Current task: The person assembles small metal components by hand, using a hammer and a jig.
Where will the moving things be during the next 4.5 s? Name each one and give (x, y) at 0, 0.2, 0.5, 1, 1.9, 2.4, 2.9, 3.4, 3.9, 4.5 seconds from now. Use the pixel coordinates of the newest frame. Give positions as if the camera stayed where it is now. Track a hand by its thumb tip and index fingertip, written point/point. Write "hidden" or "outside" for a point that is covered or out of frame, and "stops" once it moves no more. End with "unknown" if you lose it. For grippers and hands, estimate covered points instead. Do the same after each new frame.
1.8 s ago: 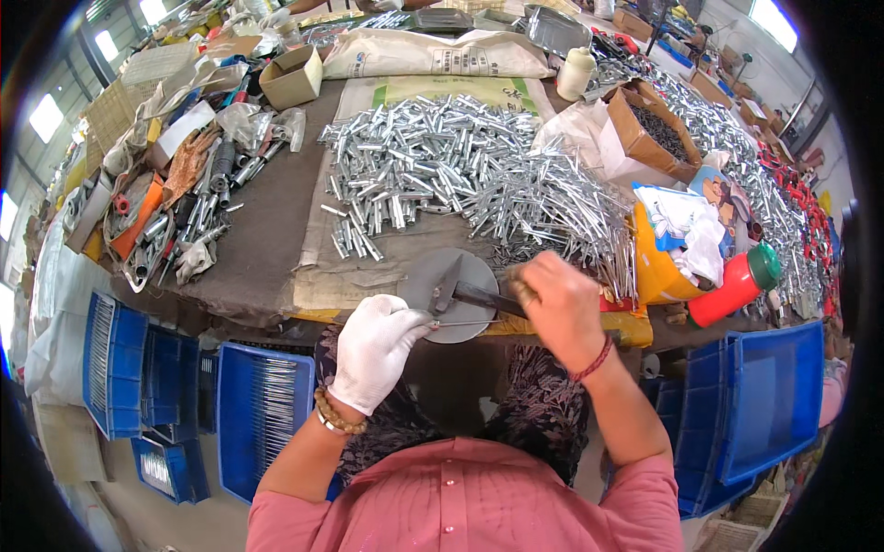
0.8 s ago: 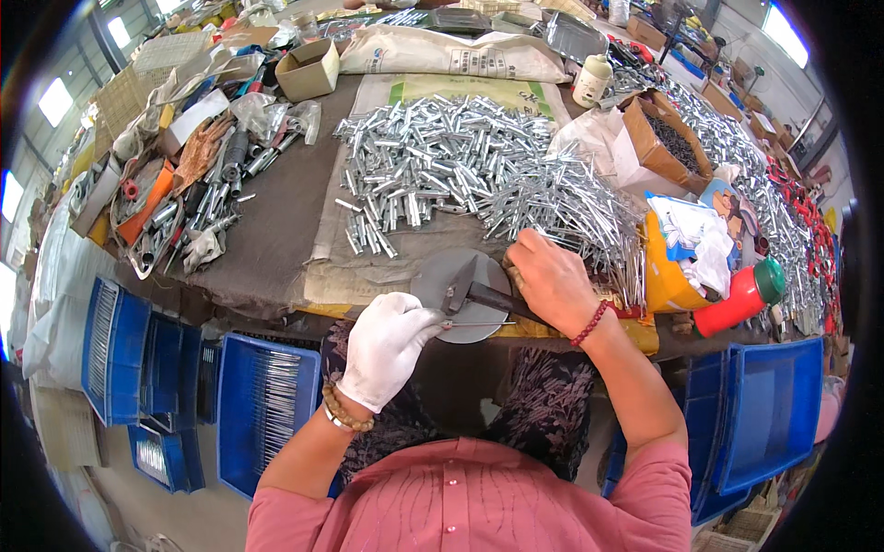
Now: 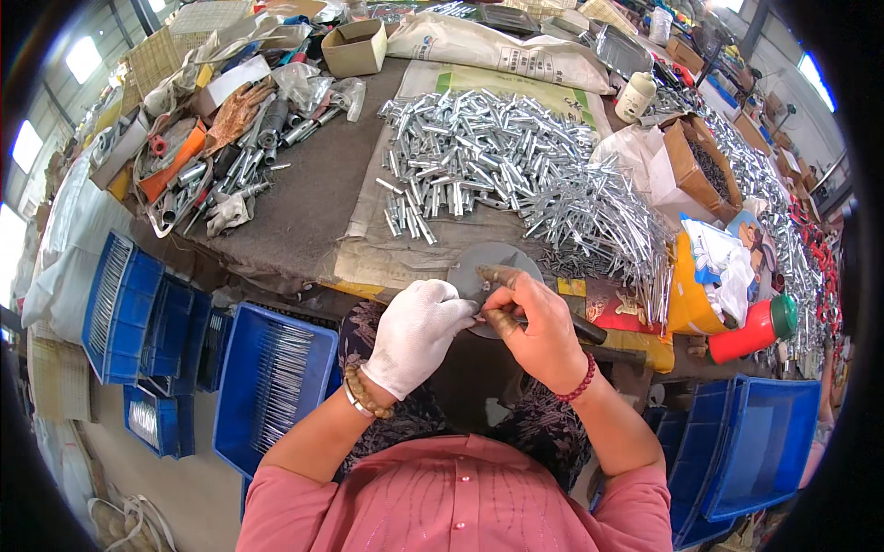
dark-handled hammer: (573, 324) (573, 324) (573, 324) (573, 324) (534, 296) (517, 311) (504, 319) (527, 292) stops
right hand: (493, 311)/(488, 287) (492, 314)/(495, 293) (492, 318)/(490, 300) (489, 319)/(486, 308) (555, 323)/(549, 290) (550, 352)/(520, 318) (541, 357)/(510, 324) (539, 314)/(536, 291) (537, 335)/(537, 331) (536, 340)/(536, 331)

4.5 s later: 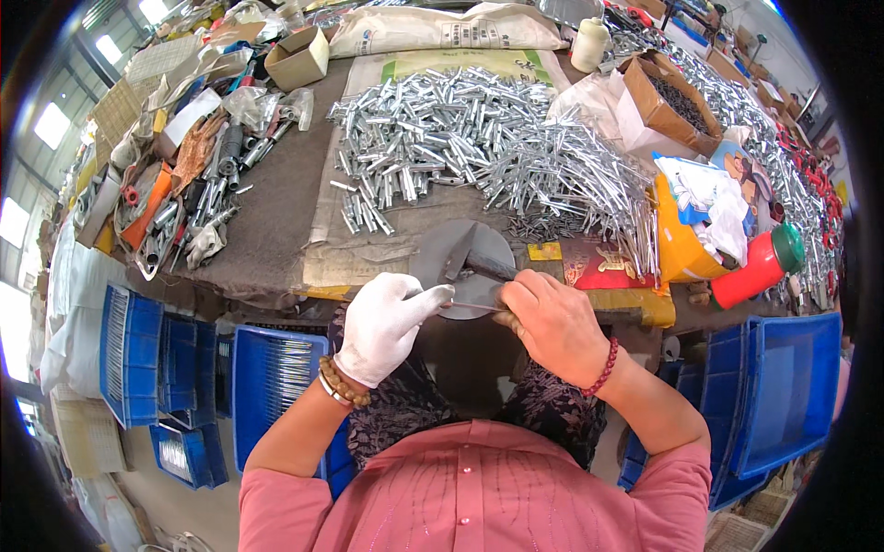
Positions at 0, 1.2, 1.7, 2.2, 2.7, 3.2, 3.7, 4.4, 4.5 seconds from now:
dark-handled hammer: (490, 268) (494, 265) (483, 283) (479, 298) (482, 271) (503, 242) stops
right hand: (516, 314)/(513, 304) (516, 299)/(516, 280) (529, 317)/(496, 281) (535, 334)/(492, 297) (517, 308)/(490, 271) (509, 314)/(507, 308) (513, 313)/(511, 307) (501, 302)/(496, 304) (499, 302)/(494, 302)

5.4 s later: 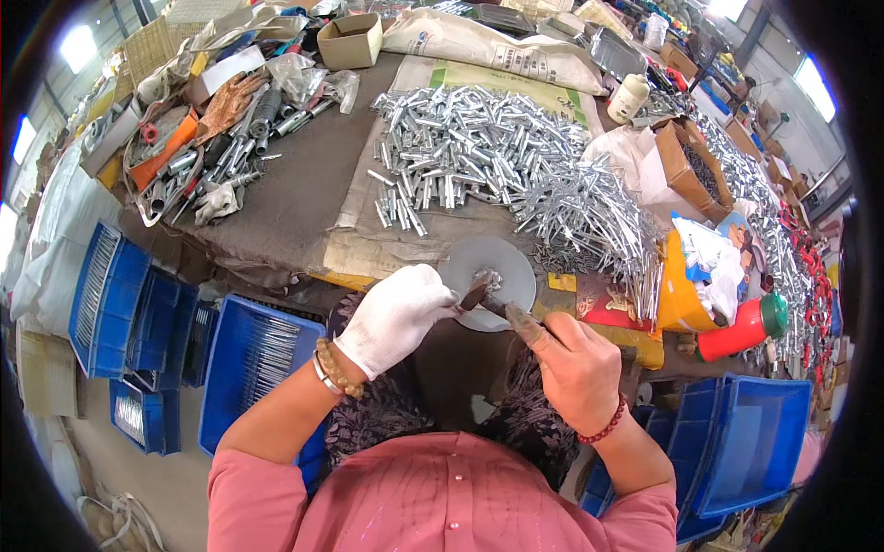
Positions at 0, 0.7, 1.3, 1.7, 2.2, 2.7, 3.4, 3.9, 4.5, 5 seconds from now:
dark-handled hammer: (497, 306) (494, 314) (515, 263) stops
metal rod with jointed socket: (460, 305) (472, 302) (472, 317) (458, 326) (279, 346) hidden hidden hidden hidden hidden
left hand: (447, 315)/(450, 306) (448, 315)/(452, 302) (453, 311)/(456, 288) (452, 337)/(439, 289) (290, 355)/(272, 341) (264, 373)/(255, 371) (379, 242)/(388, 226) (437, 262)/(441, 250) (440, 291)/(441, 278) (436, 289)/(436, 279)
right hand: (547, 348)/(513, 310) (544, 347)/(524, 313) (497, 358)/(507, 348) (467, 385)/(471, 374) (525, 321)/(522, 293) (531, 319)/(529, 294) (493, 346)/(490, 331) (622, 314)/(629, 308) (610, 293)/(619, 279) (506, 302)/(515, 290)

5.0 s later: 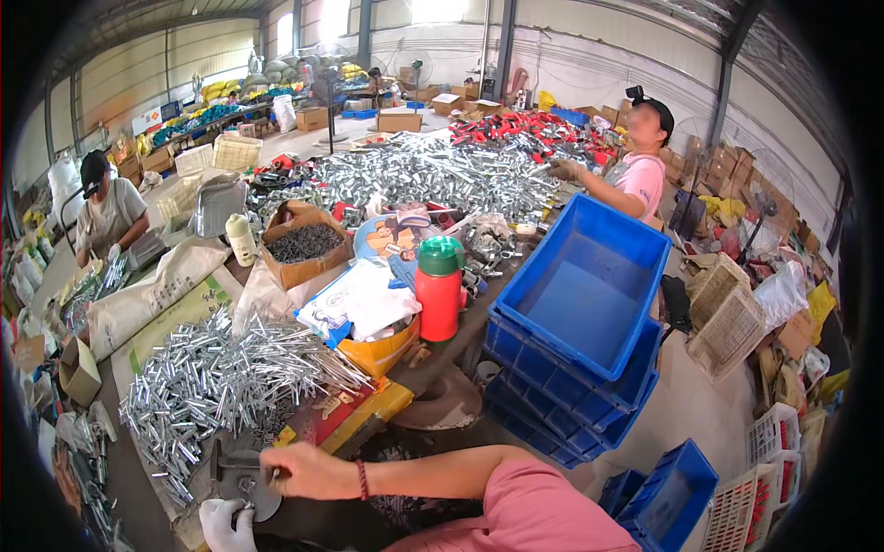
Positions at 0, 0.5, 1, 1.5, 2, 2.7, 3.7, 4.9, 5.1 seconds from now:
left hand: (247, 511)/(241, 505) (245, 511)/(245, 513) (246, 508)/(243, 507) (246, 508)/(242, 510) (244, 510)/(240, 519) stops
right hand: (276, 483)/(272, 472) (269, 506)/(273, 502) (286, 458)/(279, 443) (570, 193)/(539, 198) (556, 206)/(526, 214) (532, 199)/(507, 202) (527, 210)/(501, 212) (514, 225)/(494, 222) (512, 233)/(494, 227)

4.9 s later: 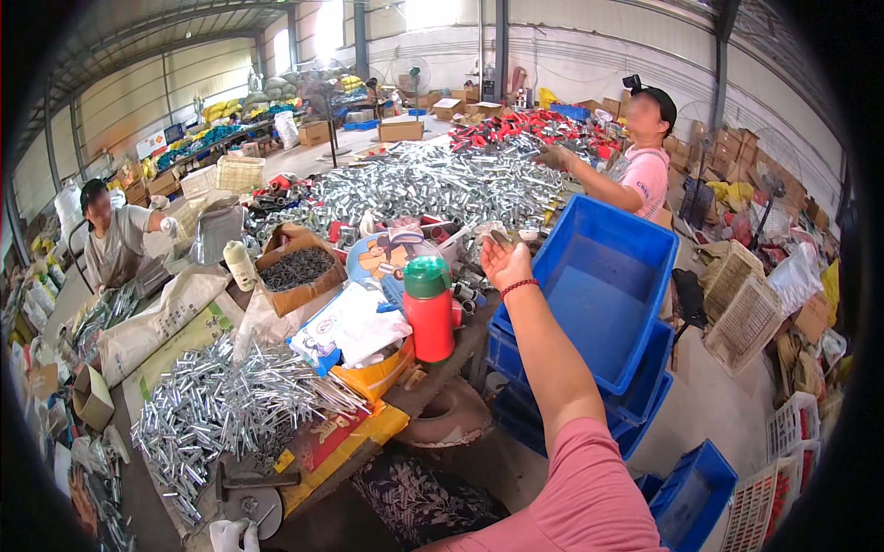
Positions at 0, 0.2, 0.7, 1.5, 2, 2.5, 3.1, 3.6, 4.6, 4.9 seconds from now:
left hand: (250, 528)/(246, 534) (251, 527)/(247, 533) (259, 532)/(252, 531) (269, 527)/(262, 524) (263, 523)/(256, 518) (267, 532)/(258, 524) stops
right hand: (512, 233)/(492, 231) (510, 241)/(491, 237) (509, 253)/(497, 257) (368, 483)/(353, 493) (292, 511)/(284, 505) (296, 514)/(289, 512) (278, 513)/(267, 502) (289, 507)/(288, 508) (286, 493)/(281, 490) (297, 452)/(296, 447)

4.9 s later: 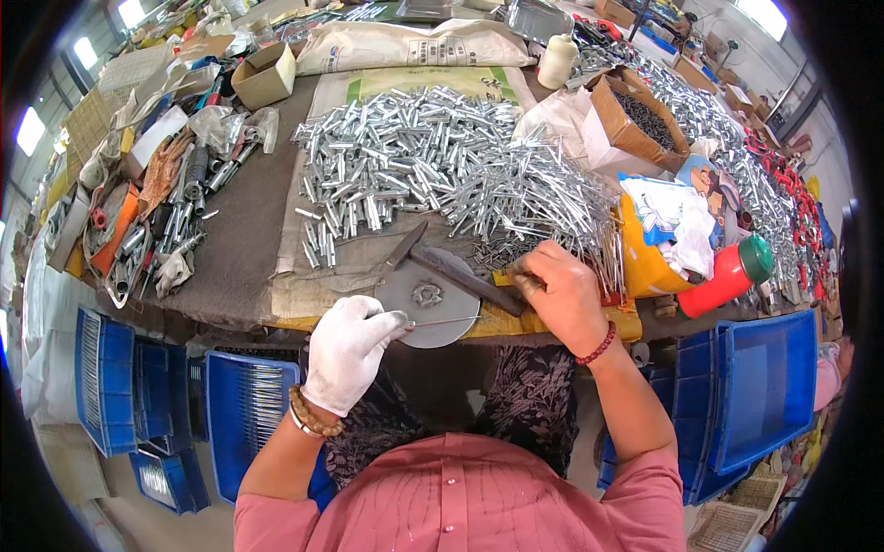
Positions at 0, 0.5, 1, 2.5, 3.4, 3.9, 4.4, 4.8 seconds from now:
dark-handled hammer: (456, 275) (456, 275) (456, 275) (448, 268) (449, 312) (471, 273) stops
metal rod with jointed socket: (421, 324) (421, 326) (420, 322) (425, 325) (423, 319) (427, 328) (418, 327) (410, 348)
left hand: (396, 334)/(397, 322) (397, 334)/(399, 322) (400, 331)/(400, 320) (407, 332)/(403, 323) (401, 331)/(402, 318) (410, 335)/(404, 325) (391, 337)/(386, 310) (404, 351)/(386, 312)
right hand: (519, 277)/(525, 272) (504, 264)/(501, 265) (451, 305)/(457, 292) (472, 295)/(464, 272) (511, 342)/(481, 319) (469, 346)/(473, 336) (444, 376)/(443, 366) (427, 397)/(430, 379)

